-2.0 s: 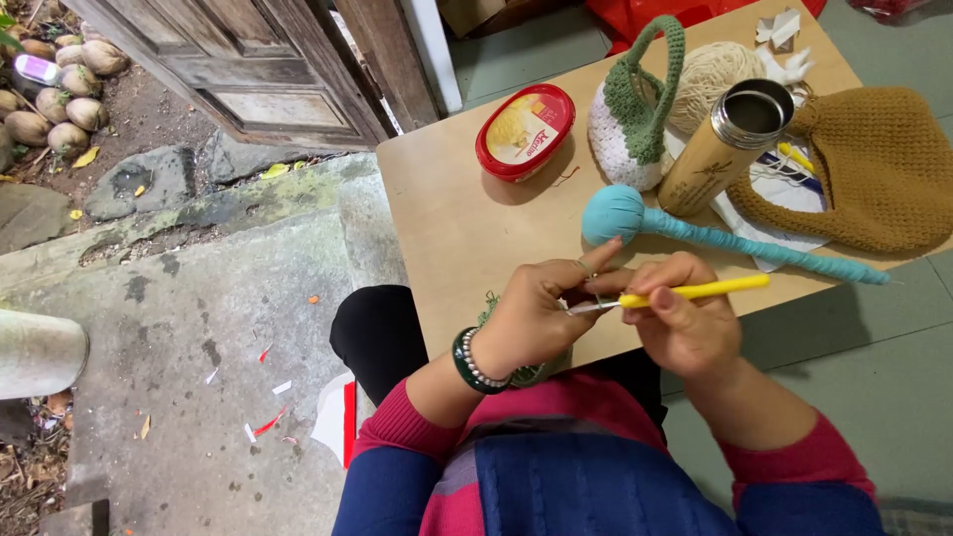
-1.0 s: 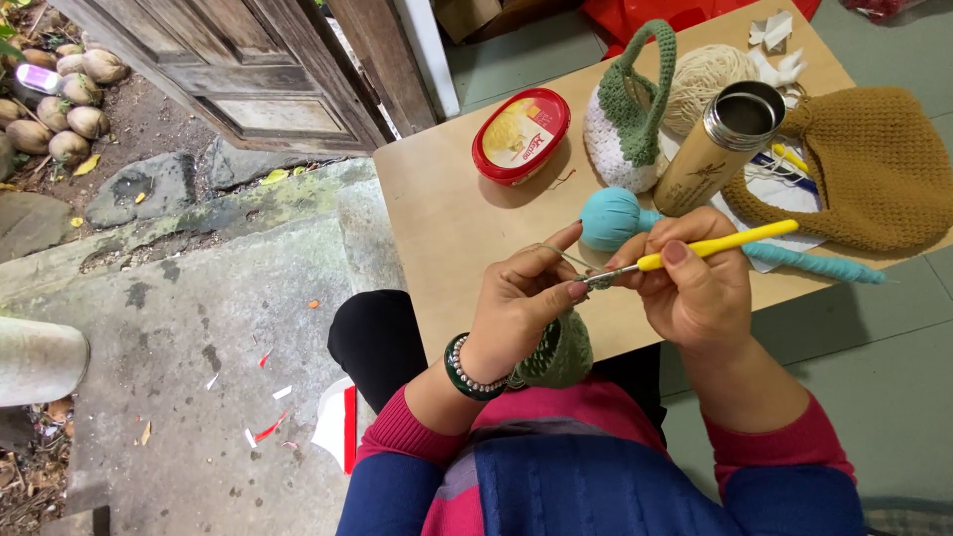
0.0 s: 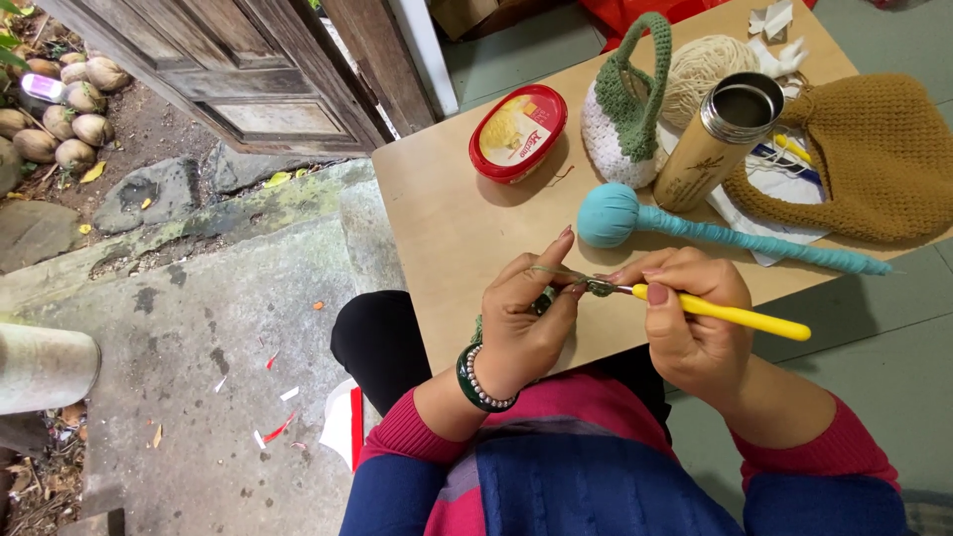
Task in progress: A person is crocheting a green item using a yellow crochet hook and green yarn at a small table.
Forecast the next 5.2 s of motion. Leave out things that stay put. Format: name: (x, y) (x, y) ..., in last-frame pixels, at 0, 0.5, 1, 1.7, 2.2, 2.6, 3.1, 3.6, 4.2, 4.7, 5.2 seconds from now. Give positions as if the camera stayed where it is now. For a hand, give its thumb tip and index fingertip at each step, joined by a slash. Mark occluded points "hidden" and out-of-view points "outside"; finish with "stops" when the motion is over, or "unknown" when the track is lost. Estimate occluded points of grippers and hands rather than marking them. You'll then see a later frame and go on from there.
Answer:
yellow crochet hook: (703, 308) (671, 324) (615, 337) (671, 357) (686, 316) (668, 255) (656, 246) (629, 257) (696, 287) (701, 273) (661, 248)
small green crochet piece: (554, 305) (573, 319) (544, 348) (553, 314) (559, 318) (578, 324) (549, 330) (559, 277) (531, 349) (551, 317) (568, 319)
left hand: (578, 286)/(568, 236) (582, 281)/(568, 238) (581, 302)/(595, 235) (567, 281)/(565, 292) (573, 278)/(583, 277) (606, 277)/(606, 216) (596, 267)/(579, 180) (590, 246)/(512, 206) (571, 285)/(560, 201) (574, 290)/(582, 215) (609, 275)/(595, 207)
right hand: (647, 288)/(651, 280) (623, 291)/(625, 277) (586, 317)/(574, 330) (625, 343)/(619, 334) (651, 306)/(640, 299) (648, 247)/(637, 241) (635, 235)/(624, 230) (635, 253)/(618, 241) (658, 293)/(654, 281) (671, 280)/(663, 266) (644, 235)/(633, 238)

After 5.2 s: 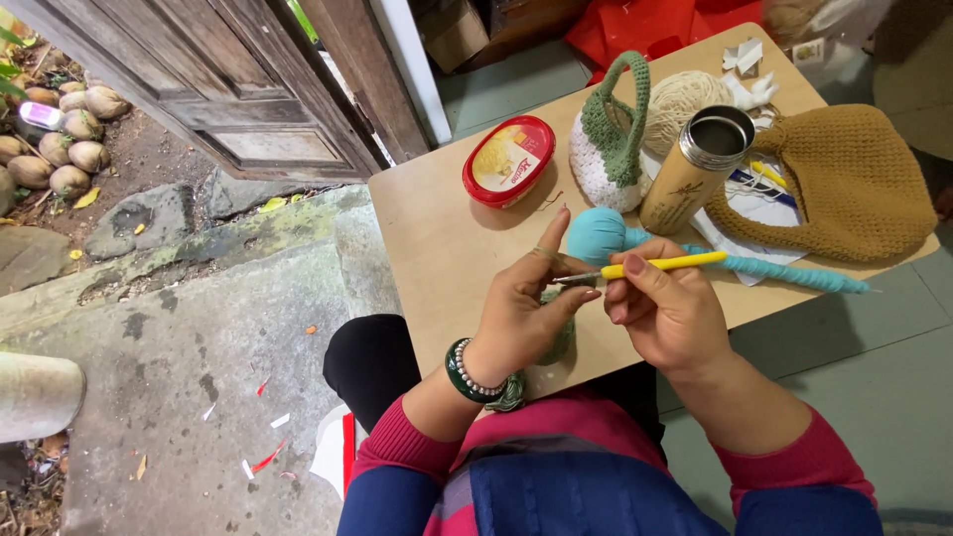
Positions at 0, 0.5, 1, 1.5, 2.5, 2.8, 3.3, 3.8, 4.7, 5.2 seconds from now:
yellow crochet hook: (645, 268) (626, 281) (656, 297) (692, 312) (635, 265) (612, 280) (640, 296) (665, 319) (639, 299) (679, 323)
small green crochet piece: (558, 337) (567, 336) (558, 331) (532, 351) (549, 337) (544, 343) (537, 353) (516, 361) (554, 338) (540, 360)
left hand: (596, 293)/(581, 230) (581, 278)/(511, 229) (579, 295)/(522, 213) (564, 313)/(550, 225) (572, 281)/(517, 193) (560, 265)/(519, 230) (563, 299)/(513, 209) (548, 311)/(544, 228) (563, 295)/(501, 217) (558, 316)/(531, 227)
right hand: (629, 256)/(618, 258) (619, 269)/(609, 267) (635, 300)/(632, 283) (662, 322)/(656, 309) (624, 257)/(615, 254) (611, 273)/(601, 269) (635, 303)/(631, 287) (639, 330)/(630, 315) (637, 304)/(634, 290) (651, 332)/(638, 317)

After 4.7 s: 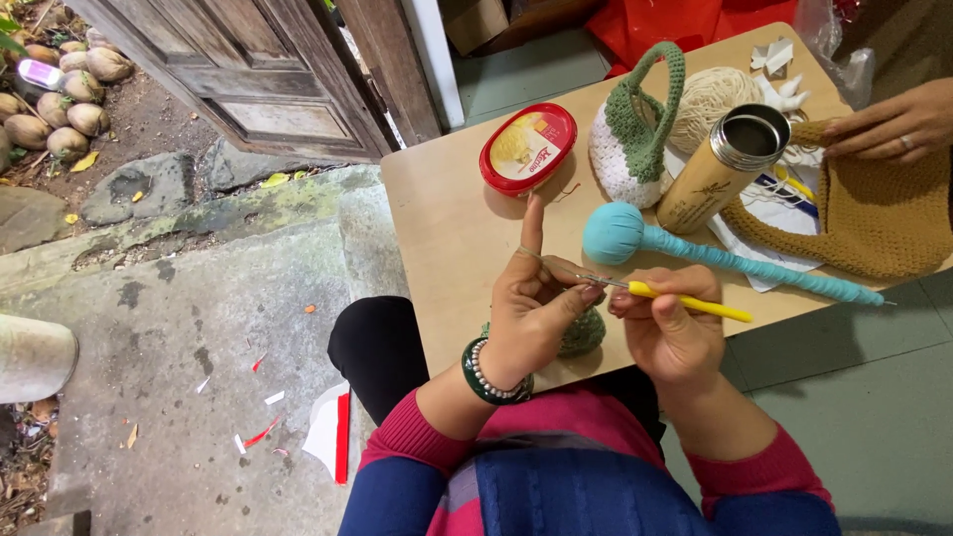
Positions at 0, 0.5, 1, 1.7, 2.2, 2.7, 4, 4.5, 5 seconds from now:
yellow crochet hook: (667, 296) (717, 323) (661, 287) (667, 301) (642, 285) (700, 317) (680, 299) (721, 333) (725, 354)
small green crochet piece: (581, 331) (566, 353) (583, 338) (565, 347) (560, 294) (549, 379) (587, 353) (546, 374) (573, 360)
left hand: (594, 287)/(533, 203) (587, 308)/(565, 215) (607, 295)/(547, 207) (600, 280)/(509, 177) (600, 278)/(511, 208) (588, 299)/(541, 201) (601, 296)/(539, 198) (587, 316)/(560, 213) (583, 324)/(593, 224)
right hand: (665, 301)/(663, 287) (686, 331)/(674, 315) (662, 283)/(648, 276) (665, 293)/(660, 282) (651, 287)/(638, 271) (675, 324)/(672, 310) (679, 305)/(671, 291) (691, 339)/(677, 322) (686, 355)/(673, 336)

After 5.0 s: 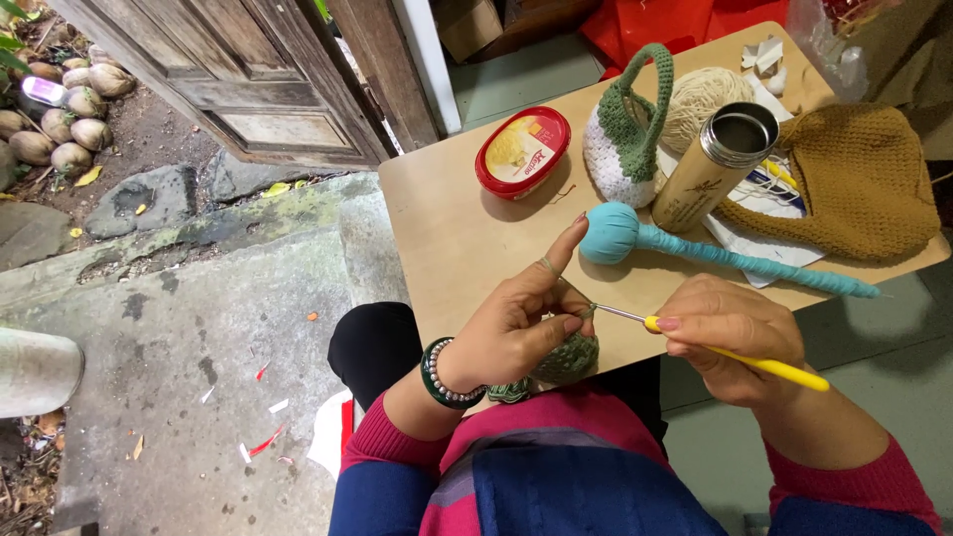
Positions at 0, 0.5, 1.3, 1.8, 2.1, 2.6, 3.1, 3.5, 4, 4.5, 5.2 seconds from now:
yellow crochet hook: (713, 347) (715, 327) (661, 270) (685, 248) (686, 223) (761, 208) (749, 247) (741, 257) (714, 248) (702, 265) (687, 296)
small green crochet piece: (566, 357) (562, 357) (585, 306) (555, 324) (576, 310) (590, 291) (615, 316) (614, 292) (611, 313) (594, 310) (607, 313)
left hand: (575, 322)/(581, 223) (584, 313)/(590, 220) (586, 288)/(525, 182) (611, 285)/(600, 258) (524, 246)/(506, 262) (618, 254)/(618, 256) (616, 273)/(603, 203) (650, 270)/(612, 173) (637, 272)/(580, 203) (613, 268)/(605, 190) (618, 283)/(599, 199)
right hand: (676, 349)/(662, 330) (679, 334)/(666, 323) (639, 263)/(633, 256) (659, 246)/(654, 244) (650, 218)/(651, 215) (701, 194)/(709, 194) (695, 228)/(701, 229) (692, 220)/(701, 228) (677, 221)/(675, 227) (661, 243)/(663, 245) (662, 271)/(673, 261)

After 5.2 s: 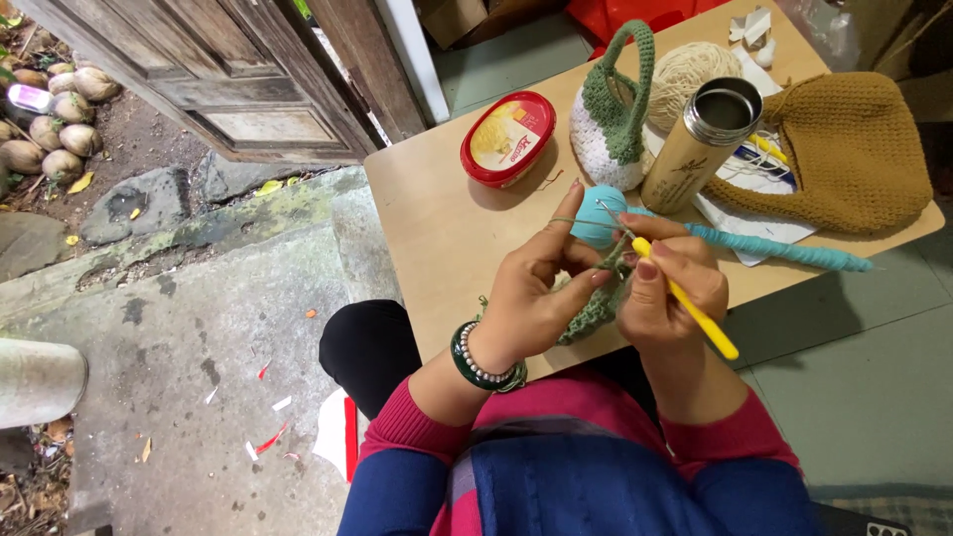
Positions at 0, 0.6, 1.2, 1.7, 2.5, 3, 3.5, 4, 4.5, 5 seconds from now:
yellow crochet hook: (670, 286) (687, 215) (697, 227) (704, 237) (636, 352) (646, 354) (676, 278) (672, 256) (669, 259) (645, 269)
small green crochet piece: (591, 305) (553, 325) (555, 324) (562, 319) (564, 334) (540, 346) (564, 312) (580, 337) (592, 260) (538, 357)
left hand: (602, 275)/(579, 190) (576, 281)/(591, 223) (567, 282)/(561, 285) (565, 285)/(561, 289) (578, 290)/(579, 210) (556, 295)/(593, 228) (575, 279)/(598, 254) (603, 275)/(603, 204) (604, 258)/(577, 191) (591, 248)/(562, 214)
right hand: (644, 261)/(655, 251) (651, 224)/(654, 220) (648, 231)/(652, 226) (646, 240)/(647, 239) (584, 309)/(587, 289) (600, 328)/(597, 336) (659, 276)/(642, 265) (664, 245)/(647, 238) (664, 257)/(651, 242) (650, 266)/(635, 245)

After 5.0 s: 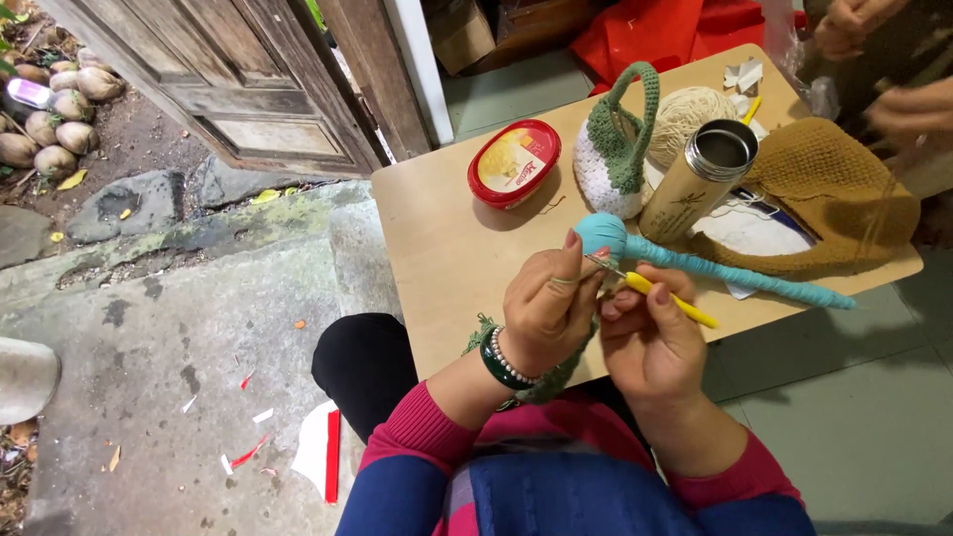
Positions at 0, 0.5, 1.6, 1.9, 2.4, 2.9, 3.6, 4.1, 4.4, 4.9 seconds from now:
yellow crochet hook: (655, 293) (694, 300) (702, 310) (709, 317) (698, 318) (697, 316) (690, 293) (652, 350) (700, 262) (731, 258)
small green crochet piece: (555, 372) (578, 336) (553, 345) (557, 343) (570, 355) (579, 361) (585, 357) (584, 361) (609, 348) (562, 356)
left hand: (609, 269)/(586, 235) (594, 299)/(591, 252) (590, 314)/(577, 323) (584, 315)/(574, 321) (608, 314)/(607, 230) (613, 314)/(594, 212) (614, 315)/(555, 190) (622, 317)/(564, 198) (622, 314)/(583, 194) (613, 309)/(588, 193)
right hand: (660, 290)/(646, 269) (668, 308)/(661, 290) (678, 312)/(669, 300) (678, 320)/(669, 308) (687, 317)/(668, 310) (684, 308)/(673, 307) (676, 283)/(666, 286) (628, 328)/(629, 321) (696, 257)/(680, 255) (678, 259)/(680, 264)

